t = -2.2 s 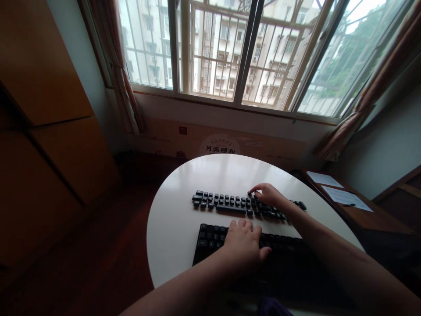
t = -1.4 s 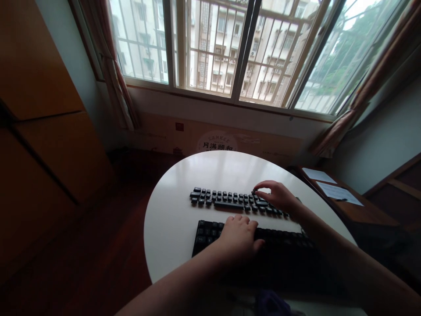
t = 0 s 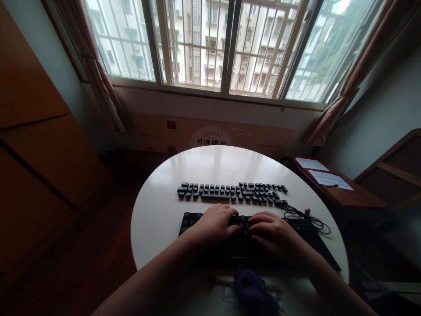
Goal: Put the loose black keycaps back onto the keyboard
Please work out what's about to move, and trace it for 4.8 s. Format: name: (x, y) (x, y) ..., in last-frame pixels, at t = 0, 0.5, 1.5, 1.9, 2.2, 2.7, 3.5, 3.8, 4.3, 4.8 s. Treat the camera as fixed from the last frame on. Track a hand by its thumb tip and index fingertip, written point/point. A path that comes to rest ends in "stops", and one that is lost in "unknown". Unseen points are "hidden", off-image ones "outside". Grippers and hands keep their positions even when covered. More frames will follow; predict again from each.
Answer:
black keycap: hidden hidden hidden (240, 183) (240, 183) (240, 183) (240, 184) (236, 178) (258, 226) (256, 227)
left hand: (238, 229)/(239, 217) (242, 234)/(249, 226) (247, 241)/(253, 235) (248, 243)/(253, 237) (249, 245)/(252, 236) (249, 245)/(249, 236) (248, 247)/(248, 240) (247, 244)/(248, 240) (246, 240)/(251, 237) (247, 235)/(249, 238)
right hand: (254, 237)/(249, 234) (255, 235)/(253, 223) (260, 217)/(260, 218) (267, 211)/(266, 213) (266, 210)/(264, 211) (249, 178)/(246, 179) (240, 184)/(239, 183) (237, 179)/(236, 179) (264, 230)/(257, 227) (261, 233)/(254, 232)

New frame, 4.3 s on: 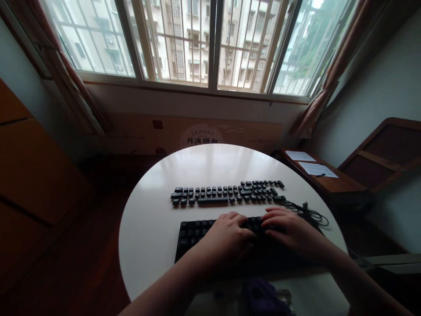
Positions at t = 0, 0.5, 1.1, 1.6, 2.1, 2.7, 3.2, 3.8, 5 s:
left hand: (252, 246)/(256, 242) (252, 240)/(254, 244) (252, 245)/(253, 244) (251, 245)/(255, 243) (254, 251)/(262, 241) (251, 250)/(263, 235) (252, 250)/(264, 236) (256, 253)/(265, 237) (260, 257)/(263, 240)
right hand: (268, 232)/(261, 230) (265, 235)/(258, 236) (264, 237)/(256, 234) (263, 236)/(256, 233) (264, 236)/(258, 232) (266, 237)/(260, 233) (266, 237)/(260, 234) (267, 238)/(261, 233) (250, 182)/(246, 183)

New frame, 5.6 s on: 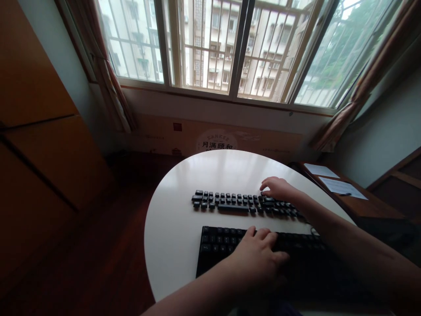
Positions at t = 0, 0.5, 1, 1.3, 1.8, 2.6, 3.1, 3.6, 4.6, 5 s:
black keycap: (261, 192) (283, 207) (297, 248) (295, 251) (294, 251) (291, 248) hidden hidden hidden hidden
left hand: (291, 281)/(291, 260) (286, 276)/(290, 258) (269, 258)/(275, 228) (268, 258)/(275, 230) (269, 260)/(275, 232) (269, 262)/(275, 234) stops
right hand: (264, 193)/(262, 193) (287, 210)/(281, 206) (301, 252)/(296, 248) (301, 253)/(297, 252) (302, 253)/(295, 253) (300, 253)/(290, 246) (300, 255)/(290, 250) (300, 255)/(291, 251) (298, 255)/(288, 250) (299, 264)/(287, 250)

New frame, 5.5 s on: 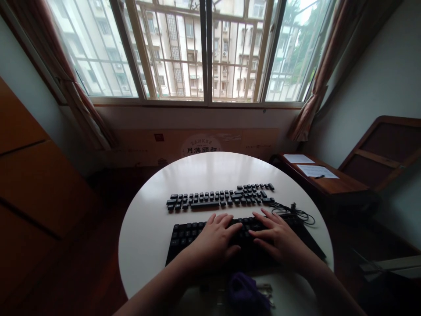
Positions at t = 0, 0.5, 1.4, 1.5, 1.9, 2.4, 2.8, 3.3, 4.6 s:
black keycap: (239, 187) (239, 187) (239, 187) (239, 187) (239, 187) (239, 187) (239, 189) (237, 186) (248, 173)
right hand: (256, 242)/(249, 234) (259, 236)/(254, 235) (247, 187)/(244, 186) (244, 181)/(241, 180) (246, 185)/(240, 189) (242, 185)/(240, 188) (239, 188)/(239, 184) (237, 187)/(237, 183) (247, 179)/(248, 175)

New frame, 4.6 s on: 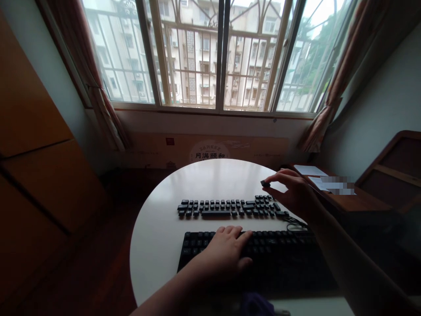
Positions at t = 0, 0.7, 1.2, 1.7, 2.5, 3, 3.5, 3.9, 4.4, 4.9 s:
black keycap: (265, 183) (279, 247) (277, 248) (276, 248) hidden hidden hidden hidden hidden hidden
left hand: (253, 265)/(252, 233) (253, 261)/(252, 234) (255, 259)/(253, 234) (254, 259)/(252, 234) (253, 259)/(252, 233) (266, 277)/(268, 256) (259, 269)/(257, 261) (259, 270)/(256, 263) (261, 277)/(256, 264) (267, 280)/(257, 263)
right hand: (265, 190)/(265, 186) (281, 252)/(280, 252) (280, 253)/(279, 254) (282, 254)/(277, 254) (295, 254)/(282, 247) (290, 255)/(277, 253) (289, 256)/(276, 255) (278, 217)/(270, 217) (260, 195)/(258, 196) (255, 197)/(255, 198)

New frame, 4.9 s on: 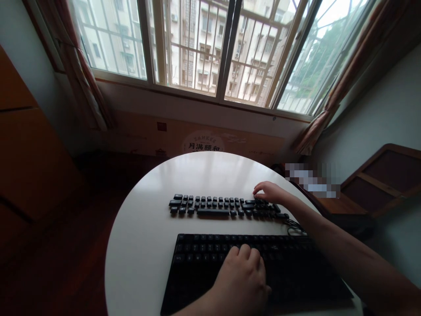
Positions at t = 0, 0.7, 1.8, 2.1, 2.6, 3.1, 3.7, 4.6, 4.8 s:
black keycap: (255, 195) (289, 244) (287, 251) hidden hidden hidden hidden hidden hidden
black keycap: hidden (264, 198) (264, 198) (264, 198) (264, 198) (264, 198) (264, 198) (265, 187) (283, 206)
left hand: (271, 292)/(258, 270) (275, 284)/(264, 266) (257, 260)/(255, 241) (257, 261)/(256, 240) (258, 262)/(257, 241) (258, 264)/(257, 243) (255, 265)/(255, 248) stops
right hand: (255, 196)/(254, 197) (297, 250)/(289, 245) (294, 258)/(285, 252) (295, 274)/(284, 251) (305, 280)/(301, 247) (294, 277)/(288, 246) (274, 197)/(269, 195) (267, 191)/(264, 189) (286, 210)/(280, 205)

